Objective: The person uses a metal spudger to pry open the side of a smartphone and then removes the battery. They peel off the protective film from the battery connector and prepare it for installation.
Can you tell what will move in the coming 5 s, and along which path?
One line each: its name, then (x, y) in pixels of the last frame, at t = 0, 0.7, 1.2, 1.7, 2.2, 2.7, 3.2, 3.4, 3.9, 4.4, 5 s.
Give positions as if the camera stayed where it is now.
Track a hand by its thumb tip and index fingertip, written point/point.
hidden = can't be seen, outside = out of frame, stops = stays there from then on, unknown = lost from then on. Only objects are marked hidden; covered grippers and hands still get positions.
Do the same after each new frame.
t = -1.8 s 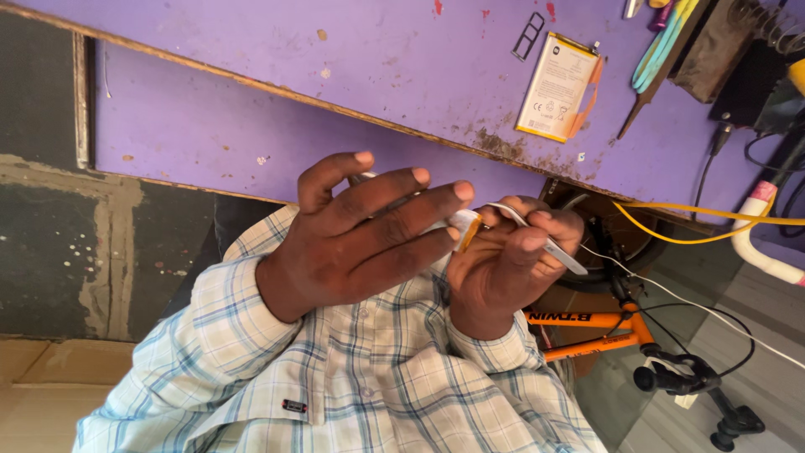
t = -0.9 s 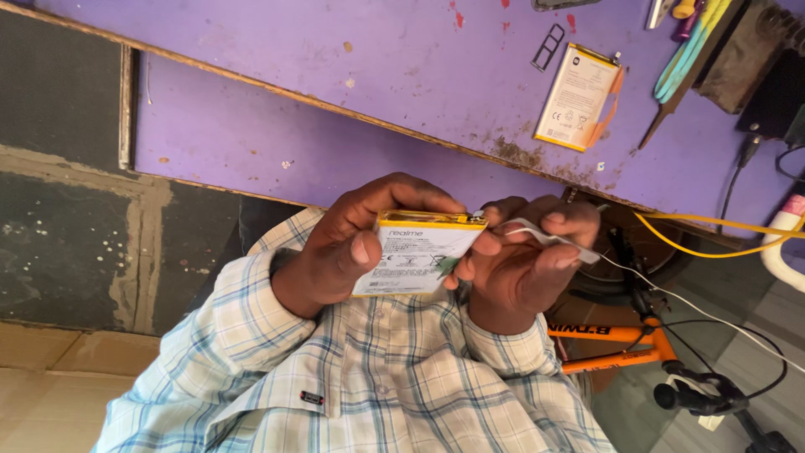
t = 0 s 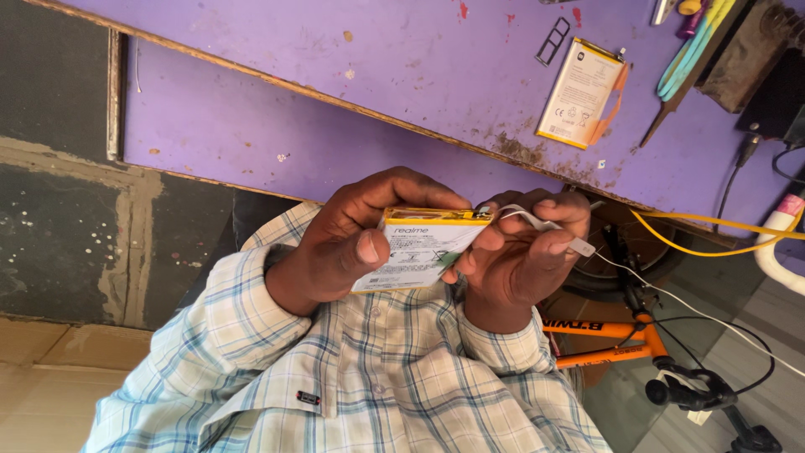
white realme battery with yellow edges: (418, 250) (421, 251) (422, 239) (423, 248) (424, 249) (424, 249) (424, 251) (424, 251) (425, 249) (440, 254) (424, 246)
silver metal tweezers: (546, 228) (545, 232) (548, 262) (555, 234) (550, 215) (549, 215) (552, 224) (552, 226) (554, 227) (560, 244) (556, 242)
left hand: (373, 241)/(453, 211) (381, 236)/(459, 209) (379, 211)/(460, 195) (377, 223)/(454, 206) (386, 242)/(460, 212) (385, 241)/(462, 210) (388, 244)/(462, 212) (390, 244)/(461, 212) (388, 244)/(462, 212) (402, 267)/(465, 221) (386, 231)/(460, 208)
right hand: (566, 242)/(549, 207) (571, 246)/(547, 215) (577, 274)/(546, 245) (579, 254)/(560, 219) (575, 232)/(552, 207) (571, 236)/(551, 209) (566, 242)/(559, 211) (571, 240)/(558, 215) (569, 239)/(555, 220) (576, 251)/(566, 237) (573, 260)/(567, 230)

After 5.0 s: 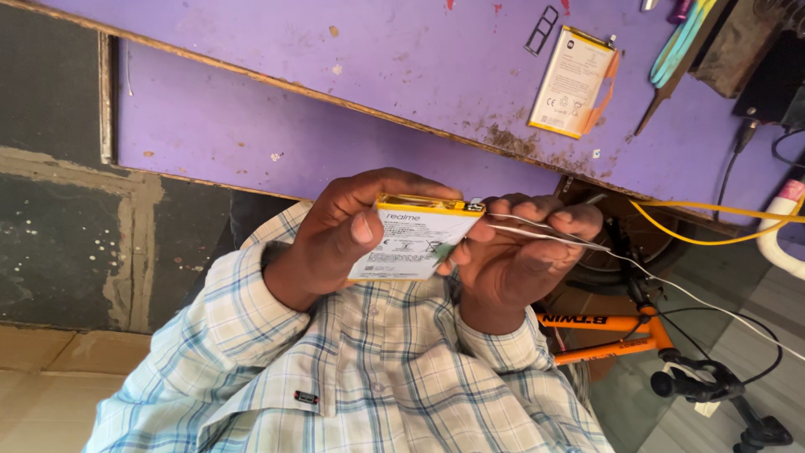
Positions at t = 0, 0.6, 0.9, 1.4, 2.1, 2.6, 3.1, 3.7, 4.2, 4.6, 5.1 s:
white realme battery with yellow edges: (410, 239) (409, 240) (409, 243) (418, 248) (412, 239) (416, 239) (415, 230) (403, 237) (413, 237) (432, 228) (439, 244)
silver metal tweezers: (547, 233) (545, 229) (541, 230) (536, 238) (536, 231) (539, 230) (527, 264) (591, 263) (548, 241) (524, 255) (501, 240)
left hand: (369, 225)/(447, 200) (367, 226)/(448, 202) (367, 229)/(447, 201) (380, 240)/(449, 207) (359, 210)/(450, 195) (370, 217)/(448, 195) (376, 207)/(446, 179) (364, 190)/(462, 178) (386, 230)/(458, 188) (406, 256)/(461, 191) (449, 310)/(472, 203)
right hand: (565, 251)/(557, 220) (556, 250)/(550, 217) (554, 242)/(542, 217) (553, 246)/(538, 226) (550, 255)/(541, 220) (547, 249)/(543, 219) (539, 277)/(536, 260) (584, 276)/(579, 244) (482, 215)/(507, 197) (483, 202)/(497, 189) (488, 205)/(507, 203)

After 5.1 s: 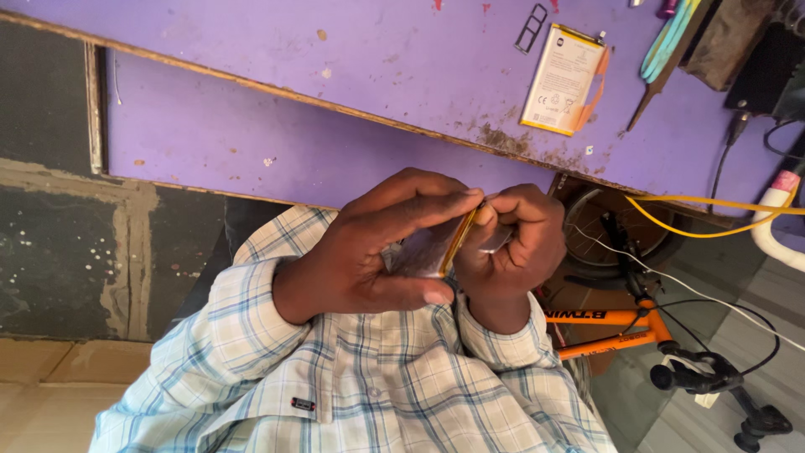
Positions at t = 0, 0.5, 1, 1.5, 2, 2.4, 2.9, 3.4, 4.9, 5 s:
white realme battery with yellow edges: (434, 245) (436, 229) (433, 237) (448, 249) (446, 224) (415, 225) (406, 217) (426, 210) (407, 218) (415, 224)
silver metal tweezers: (496, 240) (542, 250) (490, 257) (490, 244) (503, 270) (546, 174) (603, 51) (615, 64) stops
left hand: (444, 311)/(465, 204) (427, 286)/(457, 189) (430, 296)/(461, 194) (457, 312)/(480, 202) (425, 257)/(467, 179) (368, 181)/(456, 169) (363, 174)/(451, 165) (400, 242)/(448, 168) (370, 193)/(445, 162) (384, 209)/(452, 168)
right hand: (482, 204)/(501, 203) (501, 216)/(501, 206) (482, 198)/(493, 192) (484, 205)/(496, 202) (485, 226)/(496, 217) (564, 201)/(540, 177) (601, 74)/(612, 53) (446, 200)/(482, 182) (463, 203)/(495, 186) (450, 197)/(479, 179)

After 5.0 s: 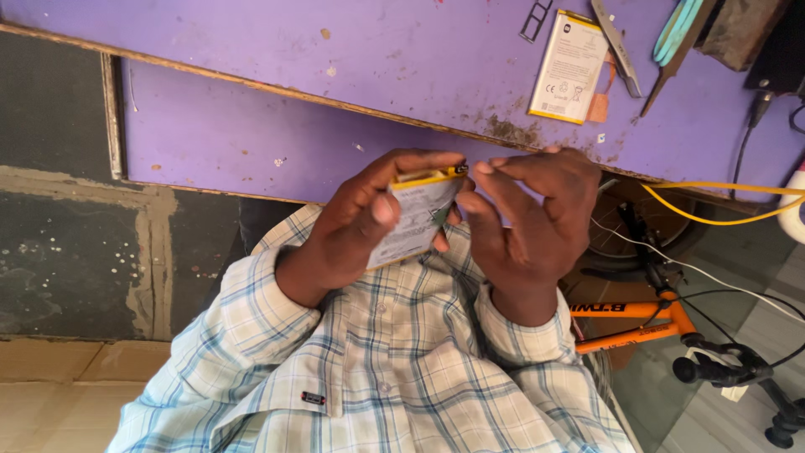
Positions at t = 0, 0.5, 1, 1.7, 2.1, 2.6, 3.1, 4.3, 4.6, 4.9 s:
white realme battery with yellow edges: (415, 218) (428, 220) (439, 221) (427, 219) (426, 225) (428, 229) (423, 229) (427, 227) (429, 216) (439, 209)
left hand: (382, 203)/(452, 161) (417, 204)/(466, 165) (432, 204)/(477, 176) (423, 186)/(468, 175) (429, 192)/(470, 188) (433, 196)/(471, 194) (428, 193)/(467, 197) (424, 194)/(470, 202) (416, 187)/(467, 187) (425, 194)/(471, 176)
right hand: (451, 191)/(479, 171) (464, 172)/(479, 176) (487, 174)/(497, 171) (472, 204)/(480, 172) (462, 179)/(471, 179) (471, 180)/(474, 179) (445, 184)/(449, 171) (536, 196)/(516, 168) (476, 210)/(499, 179) (480, 193)/(492, 179)

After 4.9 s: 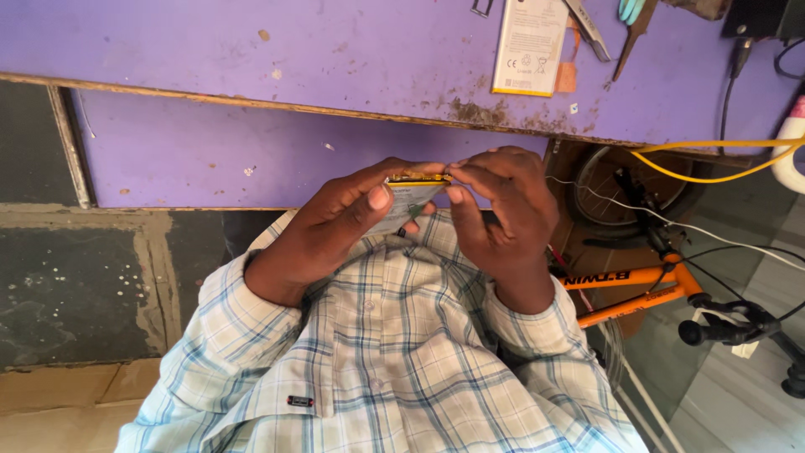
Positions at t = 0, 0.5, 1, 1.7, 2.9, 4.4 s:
white realme battery with yellow edges: (406, 204) (408, 207) (400, 213) stops
left hand: (382, 192)/(437, 166) (388, 192)/(437, 172) (377, 181)/(433, 185) (361, 168)/(431, 171) (349, 156)/(429, 160) (350, 161)/(423, 170)
right hand: (450, 182)/(459, 166) (455, 175)/(462, 170) (454, 177)/(458, 172) (457, 177)/(459, 175) (484, 167)/(456, 163) (500, 171)/(485, 163)

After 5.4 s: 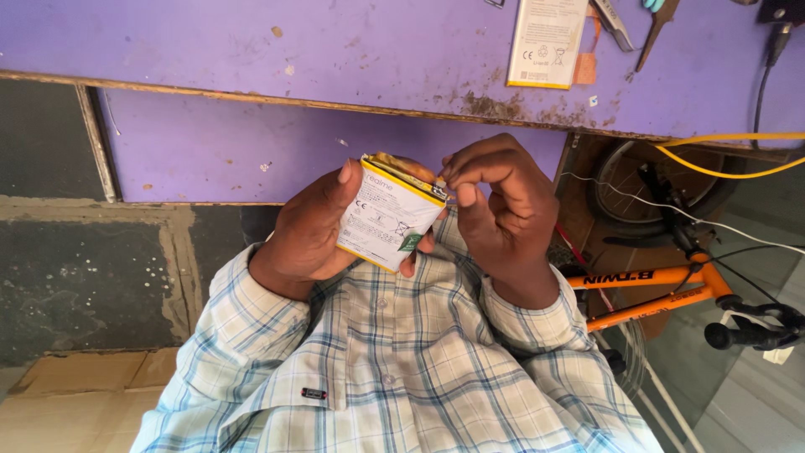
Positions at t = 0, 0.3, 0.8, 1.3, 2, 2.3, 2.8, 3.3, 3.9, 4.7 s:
white realme battery with yellow edges: (391, 214) (399, 217) (428, 225) (416, 224) (415, 234) (417, 232) (418, 229) (411, 220) (408, 225) (388, 219)
left hand: (342, 163)/(425, 173) (368, 178)/(440, 179) (421, 218)/(450, 201) (430, 228)/(428, 208) (421, 227)/(427, 215) (420, 228)/(424, 212) (417, 221)/(423, 207) (401, 210)/(405, 197) (419, 236)/(409, 219) (403, 220)/(390, 202)
right hand: (461, 184)/(459, 179) (483, 186)/(442, 162) (447, 187)/(450, 189) (445, 193)/(444, 192) (466, 198)/(455, 203) (476, 193)/(462, 200) (490, 194)/(473, 198) (514, 211)/(501, 206) (583, 208)/(552, 161) (540, 159)/(529, 166)

